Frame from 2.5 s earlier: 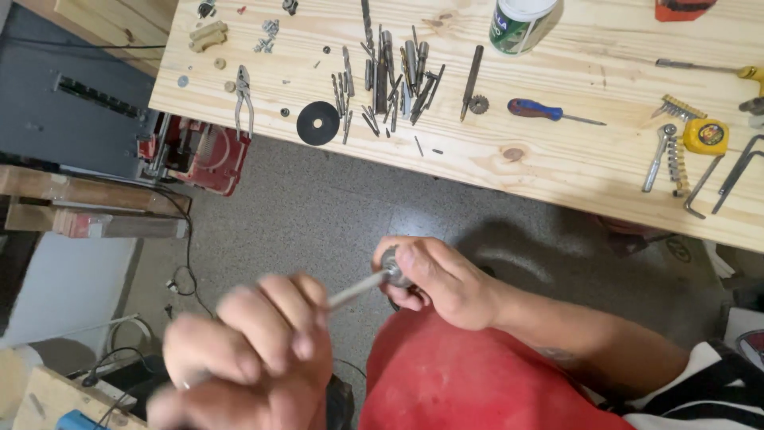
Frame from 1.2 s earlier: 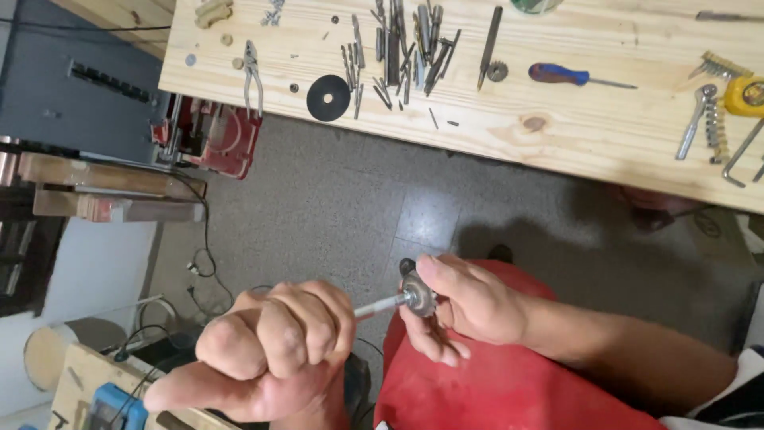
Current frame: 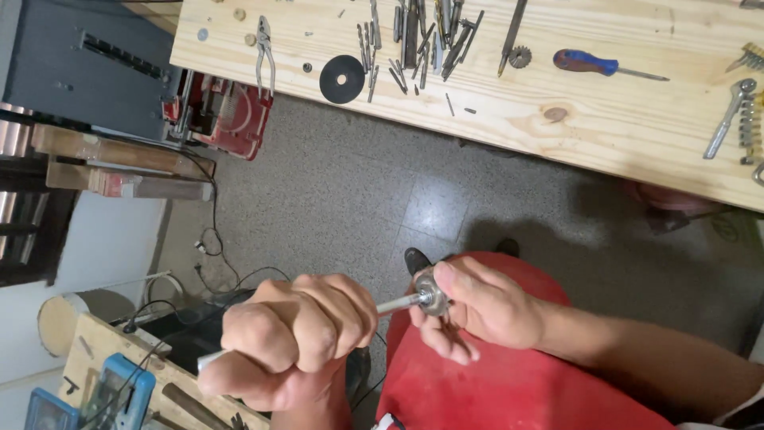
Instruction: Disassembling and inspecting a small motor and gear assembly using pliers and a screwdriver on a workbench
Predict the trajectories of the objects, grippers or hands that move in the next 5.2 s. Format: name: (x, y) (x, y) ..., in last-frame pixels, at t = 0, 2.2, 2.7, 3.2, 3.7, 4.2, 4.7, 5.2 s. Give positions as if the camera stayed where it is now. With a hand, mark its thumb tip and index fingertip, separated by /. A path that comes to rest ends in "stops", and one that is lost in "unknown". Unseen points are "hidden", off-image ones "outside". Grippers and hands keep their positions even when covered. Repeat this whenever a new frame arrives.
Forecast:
small metal bevel gear: (430, 294) (447, 286) (453, 275) (461, 250) (501, 250) (604, 141) (631, 124) (679, 225)
silver screwdriver shaft: (358, 313) (354, 351) (308, 356) (378, 264) (462, 184) (553, 127) (581, 113) (569, 118)
left hand: (197, 381)/(279, 360) outside/(262, 415) (351, 328)/(345, 333) (379, 276)/(391, 262) (443, 200)/(438, 208) (529, 139)/(523, 139) (545, 129)/(543, 128) (542, 139)/(531, 119)
right hand: (441, 271)/(418, 325) (455, 317)/(437, 271) (457, 303)/(438, 267) (454, 273)/(451, 241) (489, 262)/(494, 239) (601, 151)/(594, 123) (641, 127)/(617, 113) (693, 231)/(674, 211)

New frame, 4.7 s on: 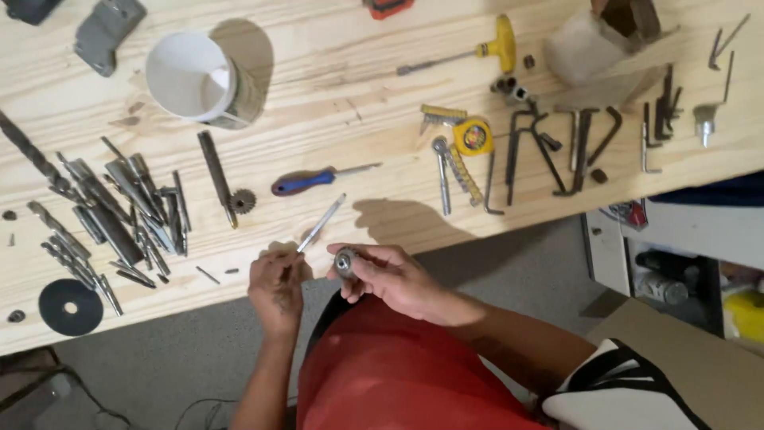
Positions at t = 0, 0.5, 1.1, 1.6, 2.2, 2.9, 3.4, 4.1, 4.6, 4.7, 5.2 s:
small metal bevel gear: (346, 262) (437, 313) (566, 269) (643, 204) (739, 196) outside (759, 199) (652, 178) (642, 177) (647, 175) (716, 159)
slim dark hex key: (511, 177) (511, 177) (511, 177) (592, 184) outside outside outside (553, 188) (624, 162) (643, 155) outside
long black hex key: (546, 155) (546, 155) (546, 155) (546, 155) (546, 155) (546, 155) (546, 155) (546, 155) (535, 161) (528, 161) (680, 182)
left hand: (300, 254)/(297, 257) (306, 260)/(280, 257) (442, 276)/(438, 261) (503, 137)/(499, 131) (723, 211)/(724, 198) (746, 218)/(737, 225) (752, 231)/(741, 230) (518, 167)/(501, 175) (526, 160)/(507, 167) (518, 158)/(504, 165) (649, 215)/(628, 204)
right hand: (353, 266)/(332, 251) (445, 321)/(430, 294) (587, 271)/(555, 249) (662, 213)/(632, 184) (749, 220)/(741, 178) outside outside/(719, 185) (672, 181)/(636, 163) (657, 184)/(630, 163) (662, 182)/(634, 159) (728, 171)/(702, 134)

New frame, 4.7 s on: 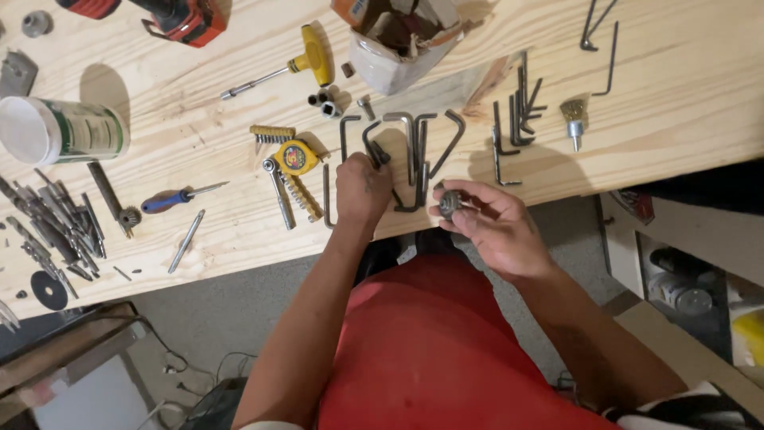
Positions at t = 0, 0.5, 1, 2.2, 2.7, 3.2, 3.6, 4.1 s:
small metal bevel gear: (450, 203) (472, 197) (459, 227) (473, 210) (481, 213) (484, 213) (486, 212) (485, 202)
slim dark hex key: (379, 196) (398, 168) stops
long black hex key: (386, 173) (425, 223) (431, 247) (389, 179) stops
left hand: (386, 168)/(374, 175) (426, 252)/(412, 237) (428, 266)/(421, 259) (370, 187)/(364, 186) (375, 180)/(366, 172) (415, 158)/(415, 149) (425, 138)/(428, 125) (417, 246)/(425, 232)
right hand: (456, 214)/(447, 183) (479, 213)/(465, 167) (472, 245)/(446, 200) (481, 213)/(469, 193) (491, 216)/(479, 197) (492, 217)/(484, 194) (495, 216)/(485, 195) (493, 205)/(485, 187)

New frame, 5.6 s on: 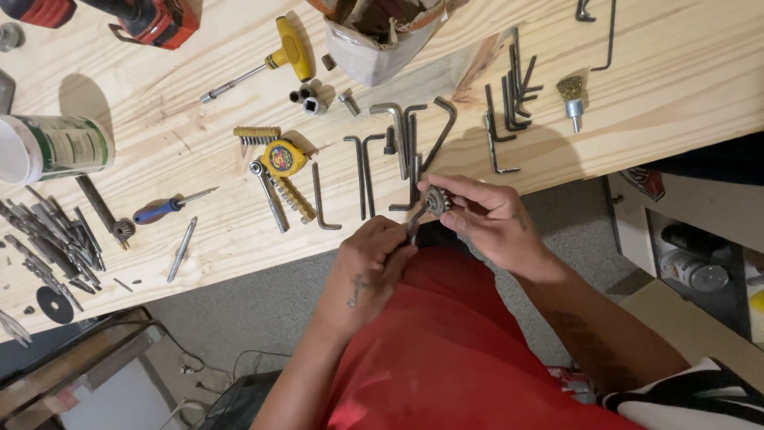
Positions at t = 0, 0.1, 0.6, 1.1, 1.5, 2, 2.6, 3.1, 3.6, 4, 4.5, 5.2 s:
small metal bevel gear: (437, 201) (438, 205) (444, 215) (468, 186) (466, 192) (467, 200) (427, 243) (416, 276) (404, 298) (388, 302) (368, 302) (381, 312)
dark hex key: (413, 227) (414, 228) (416, 252) (393, 245) (331, 166) stops
gray steel hex key: (319, 197) (319, 197) (319, 197) (319, 197) (319, 197) (319, 197) (366, 261) (319, 304) (315, 323) (314, 326) (308, 323) (339, 330)
left hand: (413, 247)/(414, 252) (415, 248)/(415, 254) (418, 256)/(421, 261) (396, 246)/(395, 235) (333, 160)/(323, 149) (332, 191)/(333, 188) (365, 267)/(371, 253) (381, 299)/(387, 283) (382, 317)/(381, 300) (374, 315)/(381, 317) (349, 313)/(367, 324) (371, 325)/(369, 322)
right hand: (440, 218)/(433, 177) (444, 223)/(434, 180) (452, 237)/(438, 194) (474, 203)/(464, 165) (472, 203)/(465, 171) (472, 212)/(465, 183) (436, 259)/(417, 221) (428, 299)/(409, 251) (416, 324)/(395, 270) (396, 326)/(379, 276) (366, 333)/(349, 274) (382, 290)/(376, 327)

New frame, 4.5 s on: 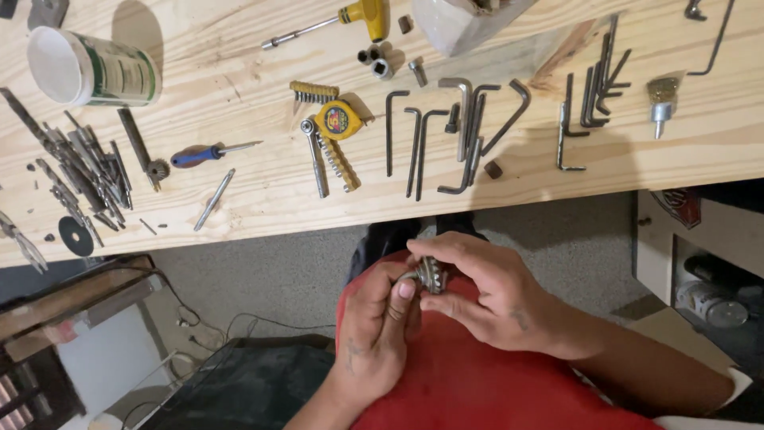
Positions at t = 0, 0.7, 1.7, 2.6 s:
small metal bevel gear: (431, 275) (440, 287) (477, 209) (447, 225)
gray steel hex key: (406, 279) (417, 296) (372, 155) (354, 165)
left hand: (409, 283)/(421, 298) (424, 299)/(420, 296) (371, 151)/(368, 153) (384, 215)/(380, 202)
right hand: (424, 306)/(414, 242) (452, 264)/(425, 303) (464, 232)/(471, 190) (463, 235)/(447, 211)

